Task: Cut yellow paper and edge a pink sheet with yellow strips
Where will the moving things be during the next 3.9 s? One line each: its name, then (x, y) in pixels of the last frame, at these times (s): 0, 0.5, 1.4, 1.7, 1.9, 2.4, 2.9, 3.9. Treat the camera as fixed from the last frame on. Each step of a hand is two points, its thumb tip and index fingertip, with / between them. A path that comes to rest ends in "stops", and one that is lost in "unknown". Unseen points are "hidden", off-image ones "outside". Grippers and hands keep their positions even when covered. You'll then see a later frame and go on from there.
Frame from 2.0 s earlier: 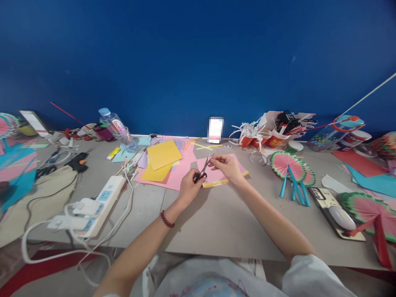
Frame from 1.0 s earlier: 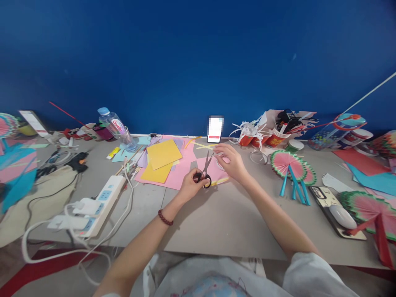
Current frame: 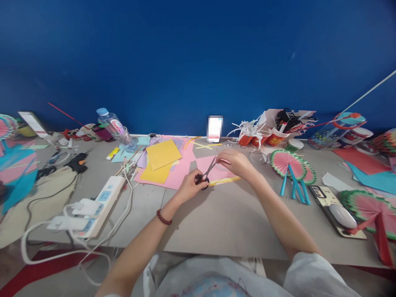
black-handled scissors: (205, 174) (206, 174) (206, 174) (205, 174) (200, 169) (187, 162) (186, 169) (183, 167)
left hand: (208, 183)/(203, 181) (206, 183)/(203, 182) (209, 184)/(204, 181) (209, 182)/(203, 175) (201, 172)/(196, 165) (199, 169)/(197, 161) (198, 169)/(195, 169) (196, 168)/(192, 164)
right hand: (220, 159)/(217, 164) (222, 162)/(218, 164) (221, 160)/(217, 163) (221, 159)/(217, 160) (221, 161)/(218, 163) (205, 168)/(207, 168) (204, 170)/(202, 170) (204, 171)/(200, 170)

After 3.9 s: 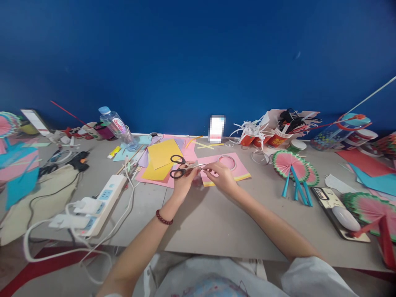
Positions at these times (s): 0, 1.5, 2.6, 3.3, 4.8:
black-handled scissors: (185, 167) (189, 167) (185, 165) (199, 165) (195, 168)
left hand: (198, 168)/(194, 164) (201, 169)/(199, 167) (196, 167)/(195, 167) (193, 171)/(196, 170) (219, 186)/(219, 188)
right hand: (206, 171)/(202, 170) (207, 174)/(204, 176) (217, 164)/(217, 159) (233, 177)/(231, 176) (226, 186)/(223, 183)

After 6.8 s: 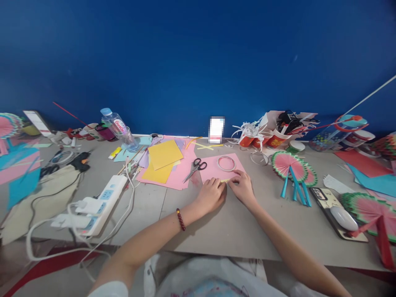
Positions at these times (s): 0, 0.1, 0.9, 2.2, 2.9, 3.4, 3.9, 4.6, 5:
left hand: (222, 194)/(225, 186) (224, 193)/(226, 186) (226, 194)/(225, 188) (223, 194)/(224, 186) (214, 191)/(217, 189) stops
right hand: (230, 180)/(229, 183) (230, 180)/(229, 183) (236, 185)/(230, 181) (234, 189)/(225, 185) (225, 187)/(217, 186) (219, 184)/(217, 186) stops

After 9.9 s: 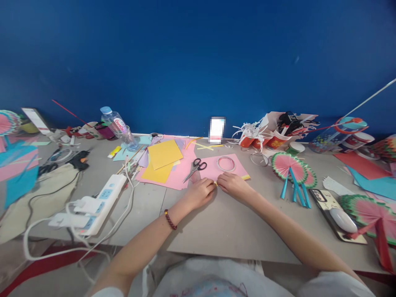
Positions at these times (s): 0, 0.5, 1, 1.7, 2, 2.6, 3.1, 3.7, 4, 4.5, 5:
right hand: (219, 183)/(220, 185) (219, 183)/(219, 185) (228, 183)/(226, 186) (240, 176)/(239, 177) (242, 171)/(241, 172) (257, 133)/(255, 132) (258, 131)/(256, 130) (226, 185)/(222, 187) stops

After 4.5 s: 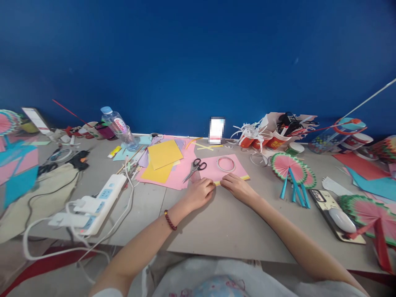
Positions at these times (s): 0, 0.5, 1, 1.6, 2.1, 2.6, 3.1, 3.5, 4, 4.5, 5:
right hand: (224, 185)/(220, 188) (226, 185)/(222, 186) (221, 182)/(222, 185) (237, 176)/(237, 179) (253, 130)/(252, 131) (256, 129)/(255, 129) (229, 183)/(226, 184) stops

